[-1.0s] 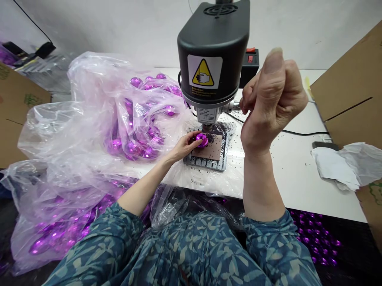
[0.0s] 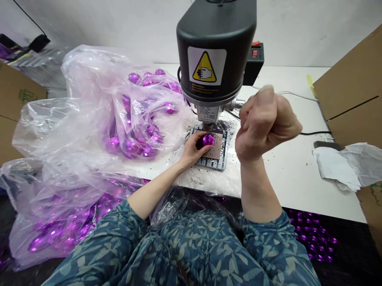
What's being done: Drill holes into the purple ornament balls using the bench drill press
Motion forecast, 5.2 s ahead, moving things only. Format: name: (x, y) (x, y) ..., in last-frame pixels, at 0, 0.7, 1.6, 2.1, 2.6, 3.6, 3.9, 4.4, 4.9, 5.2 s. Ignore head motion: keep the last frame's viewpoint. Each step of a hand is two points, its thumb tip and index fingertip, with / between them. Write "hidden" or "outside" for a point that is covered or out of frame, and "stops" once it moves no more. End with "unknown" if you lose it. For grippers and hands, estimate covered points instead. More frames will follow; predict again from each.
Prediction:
purple ornament ball: (208, 141) (208, 140) (219, 199) hidden hidden hidden hidden hidden hidden hidden
purple ornament ball: (169, 107) (169, 107) (169, 107) hidden hidden (205, 138) stops
left hand: (211, 145)/(207, 134) (211, 145)/(207, 134) (208, 209)/(219, 211) (177, 118)/(179, 117) unknown
right hand: (268, 87)/(255, 129) (243, 130)/(249, 148) (281, 62)/(244, 85) (291, 49)/(262, 106) (288, 46)/(258, 107) (282, 55)/(259, 107) (285, 53)/(258, 107) (280, 51)/(254, 103) (285, 39)/(253, 95) unknown

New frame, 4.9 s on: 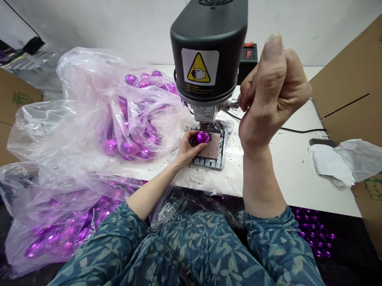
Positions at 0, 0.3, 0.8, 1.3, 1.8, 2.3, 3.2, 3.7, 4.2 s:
drill press feed lever: (238, 103) (239, 103) (239, 102) (238, 103) (232, 106) (234, 111) (230, 104) (231, 96) (233, 94)
purple ornament ball: (203, 137) (203, 137) (204, 140) (205, 142) (199, 138) (196, 136) (217, 202) hidden hidden
left hand: (208, 143)/(199, 133) (205, 142)/(198, 131) (206, 144)/(200, 132) (210, 147)/(204, 135) (210, 145)/(203, 135) (210, 146)/(203, 136) (215, 212)/(225, 214) (173, 121)/(175, 120) unknown

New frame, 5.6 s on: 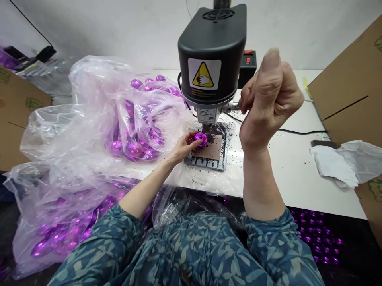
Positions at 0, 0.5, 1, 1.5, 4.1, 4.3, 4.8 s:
drill press feed lever: (238, 106) (237, 106) (235, 106) (235, 110) (233, 100) (233, 100) (234, 103)
purple ornament ball: (201, 140) (207, 142) (208, 143) (208, 142) hidden hidden hidden
purple ornament ball: hidden hidden hidden hidden hidden (177, 126) (194, 144)
left hand: (203, 140)/(200, 134) (209, 147)/(205, 134) (211, 149)/(206, 136) (211, 149)/(205, 136) unknown
right hand: (266, 59)/(256, 104) (263, 60)/(253, 104) (257, 82)/(250, 123) (245, 121)/(245, 143) (270, 56)/(256, 109) (268, 57)/(255, 108) (264, 62)/(250, 108)

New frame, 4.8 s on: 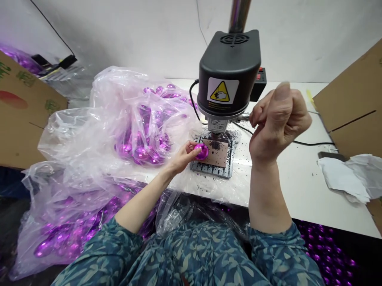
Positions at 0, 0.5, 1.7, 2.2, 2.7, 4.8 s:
drill press feed lever: (249, 118) (256, 119) (254, 120) (251, 122) (249, 128) (250, 113)
purple ornament ball: (201, 151) (206, 148) (215, 150) (215, 150) (215, 151) hidden
left hand: (202, 149)/(200, 146) (210, 153)/(205, 140) (220, 156)/(212, 144) (220, 156)/(211, 145) (220, 156)/(211, 145) (184, 119)/(188, 123)
right hand: (281, 87)/(264, 123) (283, 93)/(265, 127) (277, 108)/(262, 138) (257, 132)/(256, 154) (247, 144)/(249, 162) (282, 83)/(264, 124)

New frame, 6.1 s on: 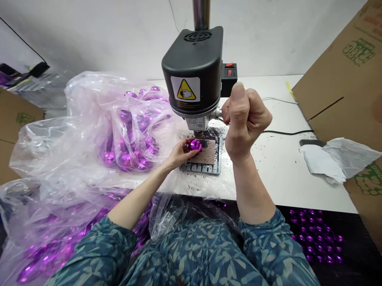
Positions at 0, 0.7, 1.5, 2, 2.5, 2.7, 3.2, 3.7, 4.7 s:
drill press feed lever: (221, 114) (221, 113) (222, 119) (222, 122) (219, 115) (218, 114) (216, 108) (218, 109) (219, 113)
purple ornament ball: (195, 145) (202, 147) (202, 148) (202, 148) (215, 205) (218, 205) hidden hidden hidden
purple ornament ball: hidden hidden hidden hidden hidden hidden hidden (170, 129) (186, 147)
left hand: (199, 151)/(195, 140) (206, 153)/(200, 142) (206, 153)/(199, 143) (206, 153)/(199, 143) (215, 210)/(216, 196) (214, 219)/(220, 210) unknown
right hand: (236, 88)/(232, 122) (234, 91)/(233, 125) (223, 133)/(230, 152) (219, 138)/(227, 156) (231, 76)/(235, 109) (234, 71)/(236, 110) (233, 70)/(233, 115) (234, 79)/(235, 122) (231, 92)/(233, 126)

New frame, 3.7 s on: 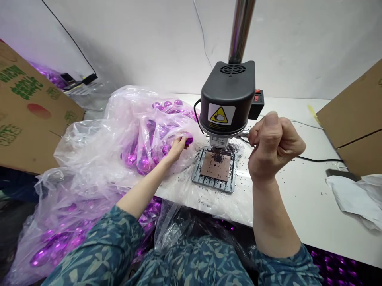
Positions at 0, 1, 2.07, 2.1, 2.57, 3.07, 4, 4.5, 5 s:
drill press feed lever: (248, 135) (248, 140) (249, 139) (249, 139) (246, 142) (245, 145) (244, 139) stops
purple ornament ball: (187, 141) (201, 161) (215, 162) (215, 162) (215, 162) (216, 162) hidden hidden hidden
left hand: (188, 134)/(190, 135) (203, 158)/(202, 154) (218, 168)/(213, 157) (218, 168)/(213, 157) (219, 168)/(213, 157) (219, 168)/(213, 157) (221, 232)/(232, 231) (183, 147)/(187, 145) (186, 130)/(188, 134)
right hand: (269, 114)/(262, 149) (267, 126)/(259, 152) (259, 137)/(257, 162) (258, 138)/(258, 164) (251, 154)/(253, 173) (239, 163)/(247, 179) (264, 115)/(260, 145) (268, 115)/(258, 145) (264, 117)/(260, 146)

